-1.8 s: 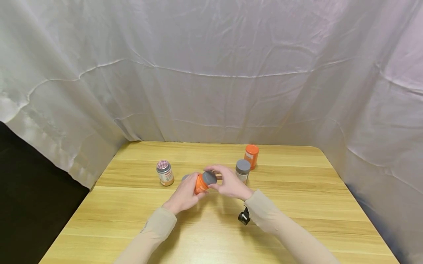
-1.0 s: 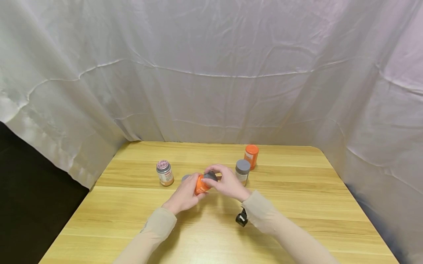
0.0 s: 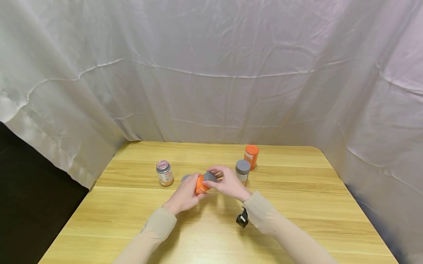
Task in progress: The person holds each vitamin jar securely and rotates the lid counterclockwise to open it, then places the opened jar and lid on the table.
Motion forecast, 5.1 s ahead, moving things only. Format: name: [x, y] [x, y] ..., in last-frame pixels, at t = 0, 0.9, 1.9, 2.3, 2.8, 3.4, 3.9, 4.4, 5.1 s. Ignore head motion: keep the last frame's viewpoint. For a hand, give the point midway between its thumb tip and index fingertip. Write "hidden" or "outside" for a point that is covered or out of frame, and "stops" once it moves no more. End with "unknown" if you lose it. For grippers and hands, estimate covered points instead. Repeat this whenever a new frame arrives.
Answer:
orange vitamin jar: [202, 184] [200, 185] [199, 186] [197, 186] [195, 184] [188, 184] [174, 188] [161, 193] [155, 193]
gray screw lid: [210, 178] [209, 179] [209, 180] [209, 178] [209, 176] [208, 175] [204, 180] [195, 188] [184, 199]
left hand: [207, 186] [206, 186] [205, 187] [204, 187] [201, 186] [194, 184] [183, 186] [168, 190] [161, 190]
right hand: [206, 178] [206, 178] [207, 181] [207, 179] [208, 175] [207, 175] [202, 179] [192, 188] [183, 197]

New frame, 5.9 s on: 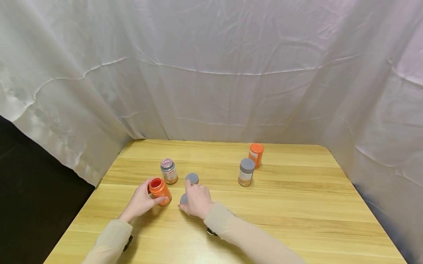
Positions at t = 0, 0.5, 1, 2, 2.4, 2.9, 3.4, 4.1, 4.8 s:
left hand: [165, 189] [165, 189] [165, 191] [166, 192] [162, 180] [165, 160] [192, 145] [234, 155] [247, 163]
right hand: [184, 195] [184, 194] [184, 194] [185, 195] [191, 187] [206, 176] [228, 163] [261, 157] [267, 160]

